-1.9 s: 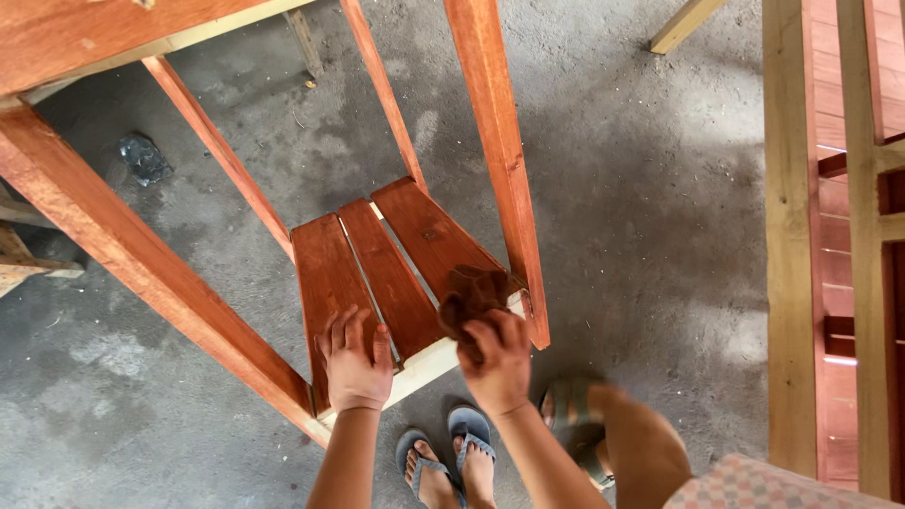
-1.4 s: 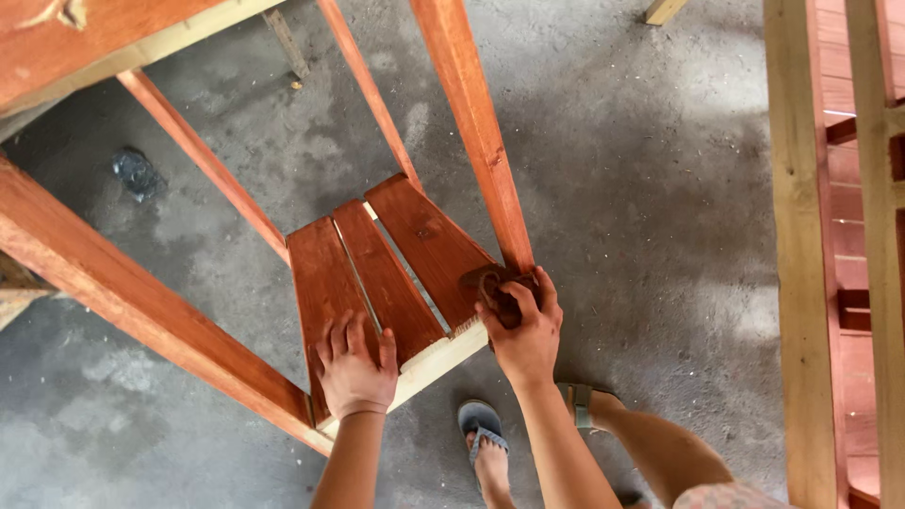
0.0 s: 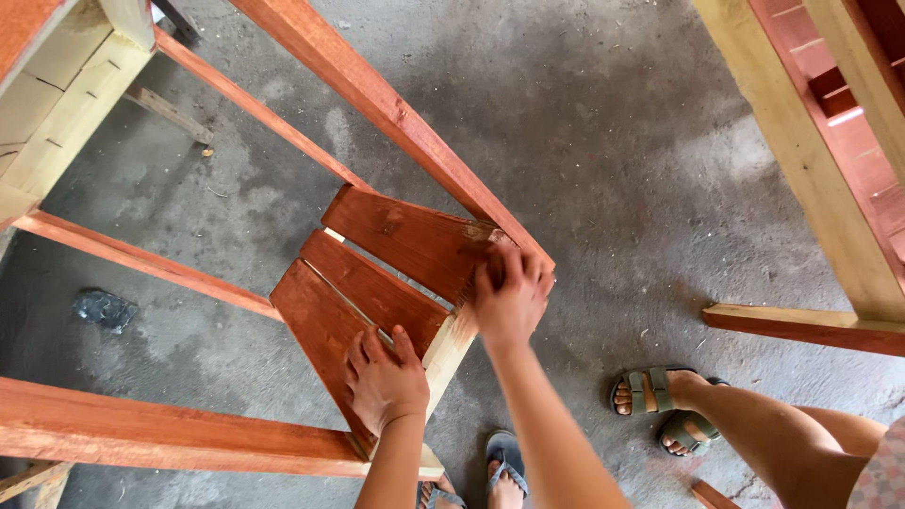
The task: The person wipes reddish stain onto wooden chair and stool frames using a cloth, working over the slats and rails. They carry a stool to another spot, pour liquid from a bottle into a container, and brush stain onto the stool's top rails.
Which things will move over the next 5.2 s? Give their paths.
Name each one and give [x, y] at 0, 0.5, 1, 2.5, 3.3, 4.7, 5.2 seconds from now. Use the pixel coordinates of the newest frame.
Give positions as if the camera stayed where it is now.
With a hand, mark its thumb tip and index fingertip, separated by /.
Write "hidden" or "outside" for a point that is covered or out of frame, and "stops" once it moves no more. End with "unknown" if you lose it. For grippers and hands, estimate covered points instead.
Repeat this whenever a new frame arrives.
brown staining cloth: [491, 257] [503, 242] [524, 312] [451, 331] [500, 364] [506, 271] [418, 393]
left hand: [402, 330]/[375, 327] [419, 332]/[383, 308] [450, 317]/[437, 286] [467, 304]/[487, 286] [512, 311]/[532, 300] [405, 256]/[409, 254] [396, 319]/[395, 309]
right hand: [482, 268]/[495, 251] [502, 239]/[515, 233] [521, 290]/[535, 284] [483, 309]/[505, 283] [513, 373]/[537, 319] [506, 262]/[516, 259] [391, 394]/[405, 395]

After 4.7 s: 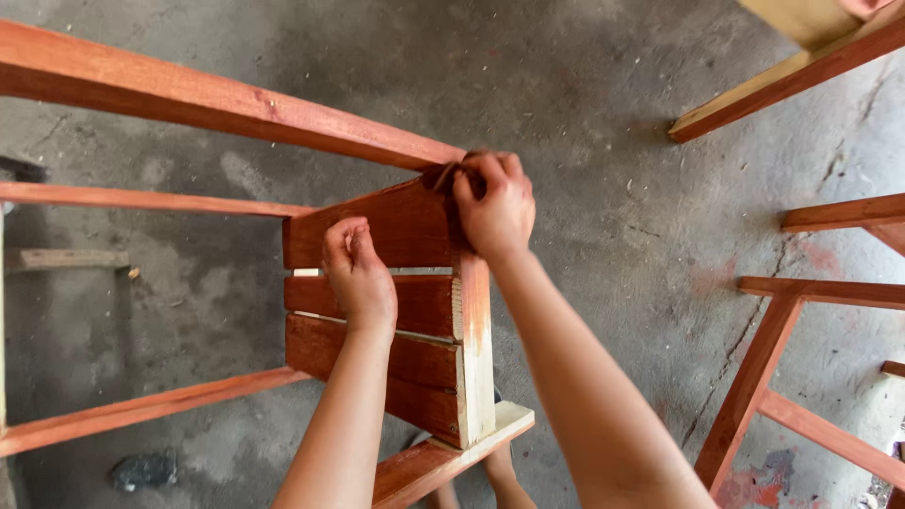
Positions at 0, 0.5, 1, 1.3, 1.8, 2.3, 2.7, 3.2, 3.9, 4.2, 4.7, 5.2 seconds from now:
brown staining cloth: [464, 184] [451, 342] [444, 347] [460, 255] [455, 279] [410, 403] [421, 357] [440, 365] [442, 378] [433, 438] [437, 392] [478, 427]
left hand: [362, 230]/[364, 226] [391, 292]/[385, 285] [397, 414]/[385, 391] [402, 397]/[384, 351] [345, 394]/[320, 357] [347, 408]/[326, 368] [355, 410]/[336, 368] [356, 403]/[339, 364] [361, 393]/[343, 360] stops
right hand: [458, 175]/[467, 166] [428, 358]/[441, 351] [426, 365]/[442, 361] [440, 259]/[446, 246] [435, 272]/[456, 268] [389, 428]/[397, 417] [400, 371]/[419, 358] [413, 375]/[439, 352] [432, 373]/[434, 351] [417, 448]/[420, 426] [414, 419]/[420, 408] [492, 390]/[494, 380]

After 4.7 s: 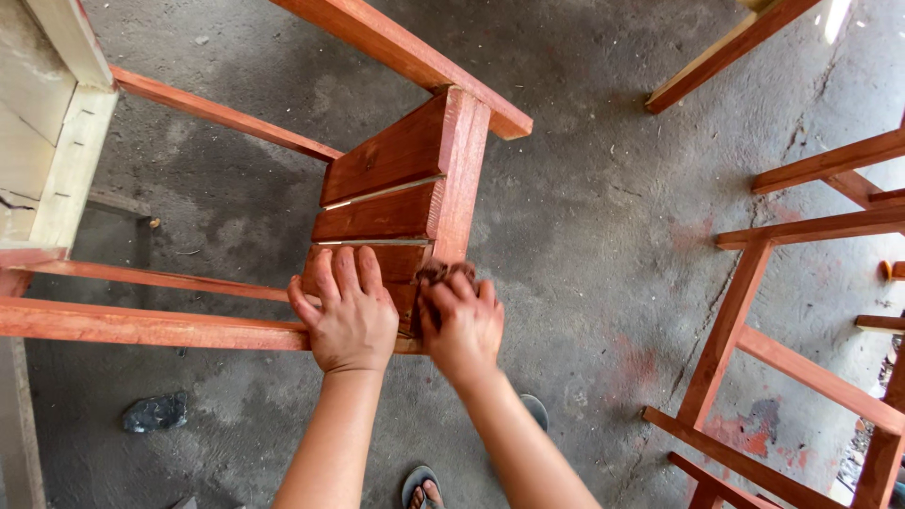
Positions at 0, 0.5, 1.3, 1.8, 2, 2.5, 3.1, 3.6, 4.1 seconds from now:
brown staining cloth: [441, 284] [478, 289] [466, 140] [455, 170] [448, 219] [444, 223] [463, 138] [445, 269] [443, 323]
left hand: [373, 282]/[359, 252] [370, 280]/[360, 250] [384, 294]/[369, 257] [384, 286]/[368, 245] [388, 284]/[378, 226] [390, 288]/[378, 229] [390, 297]/[378, 238] [389, 288]/[373, 228] [384, 285]/[366, 223]
right hand: [421, 307]/[426, 299] [489, 254]/[491, 249] [446, 147]/[456, 137] [427, 182]/[437, 179] [423, 226]/[435, 219] [419, 240]/[429, 227] [447, 144]/[457, 135] [426, 285]/[435, 278] [414, 360]/[416, 346]

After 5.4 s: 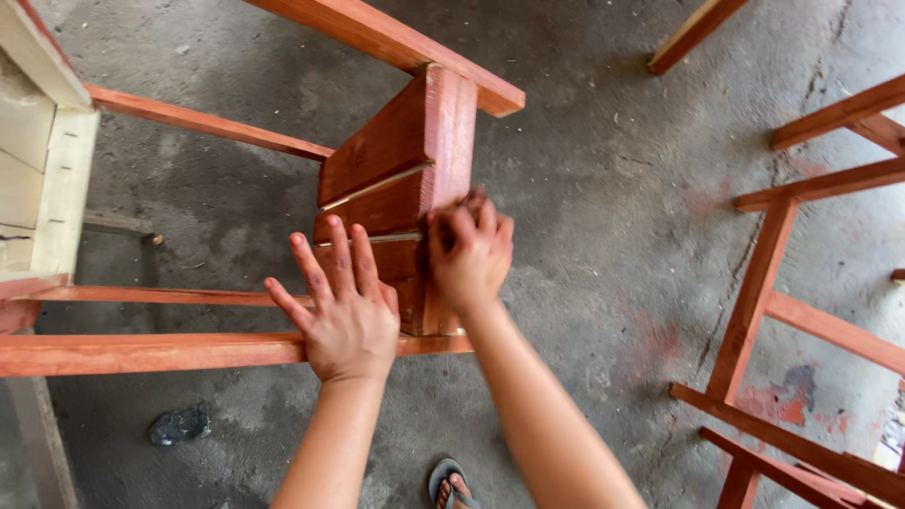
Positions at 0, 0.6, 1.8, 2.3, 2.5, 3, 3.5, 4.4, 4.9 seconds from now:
brown staining cloth: [452, 219] [456, 111] [464, 333] [461, 331] [456, 324] [496, 350] [485, 366] [502, 291] [451, 298]
left hand: [379, 286]/[353, 225] [384, 290]/[355, 230] [359, 290]/[327, 241] [354, 291]/[321, 245] [352, 290]/[318, 244] [362, 282]/[334, 235] [367, 277]/[342, 229] [380, 278]/[355, 230] [390, 286]/[366, 237]
right hand: [432, 218]/[443, 216] [452, 100]/[469, 102] [427, 307]/[434, 305] [423, 311]/[432, 306] [458, 324]/[458, 316] [511, 335]/[495, 321] [507, 348]/[491, 328] [500, 292]/[512, 281] [447, 332]/[448, 306]

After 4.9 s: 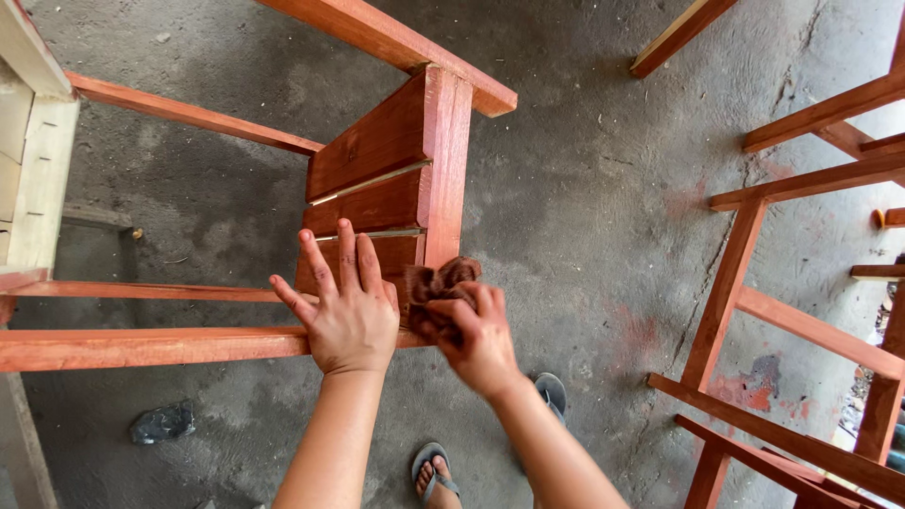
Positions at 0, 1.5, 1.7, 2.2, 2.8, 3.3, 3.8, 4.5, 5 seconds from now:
brown staining cloth: [441, 294] [429, 188] [425, 193] [430, 196] [460, 173] [454, 175] [446, 212] [463, 187] [399, 190]
left hand: [381, 282]/[357, 234] [368, 293]/[340, 242] [363, 296]/[330, 247] [367, 275]/[340, 229] [394, 290]/[377, 238] [396, 295]/[378, 243] [395, 289]/[378, 224] [371, 267]/[347, 206] [317, 270]/[287, 219]
right hand: [437, 328]/[439, 302] [420, 218]/[420, 187] [415, 190]/[425, 167] [415, 212]/[420, 189] [434, 200]/[428, 156] [427, 179]/[434, 175] [424, 205]/[433, 201] [415, 232]/[408, 219] [348, 245]/[343, 233]

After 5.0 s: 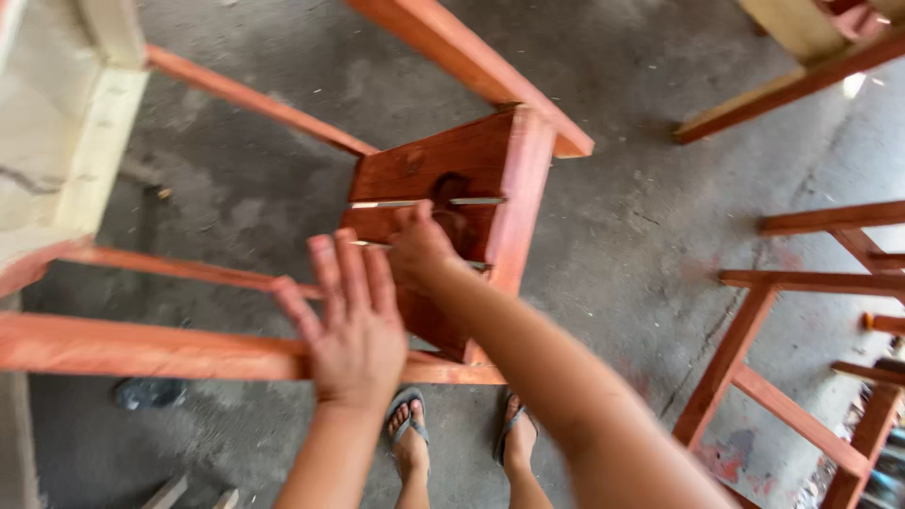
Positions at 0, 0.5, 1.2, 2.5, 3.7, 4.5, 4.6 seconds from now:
brown staining cloth: [450, 219] [461, 208] [566, 199] [534, 141] [538, 174] [504, 210] [502, 207]
left hand: [375, 295]/[359, 241] [385, 289]/[371, 238] [384, 287]/[369, 236] [447, 112]/[439, 97] [440, 124]/[430, 108] [411, 125]/[395, 114] [407, 126]/[390, 117]
right hand: [390, 262]/[386, 248] [412, 257]/[417, 247] [544, 188]/[542, 174] [497, 144]/[504, 139] [531, 156]/[539, 159] [536, 203]/[518, 177] [522, 199]/[509, 170]

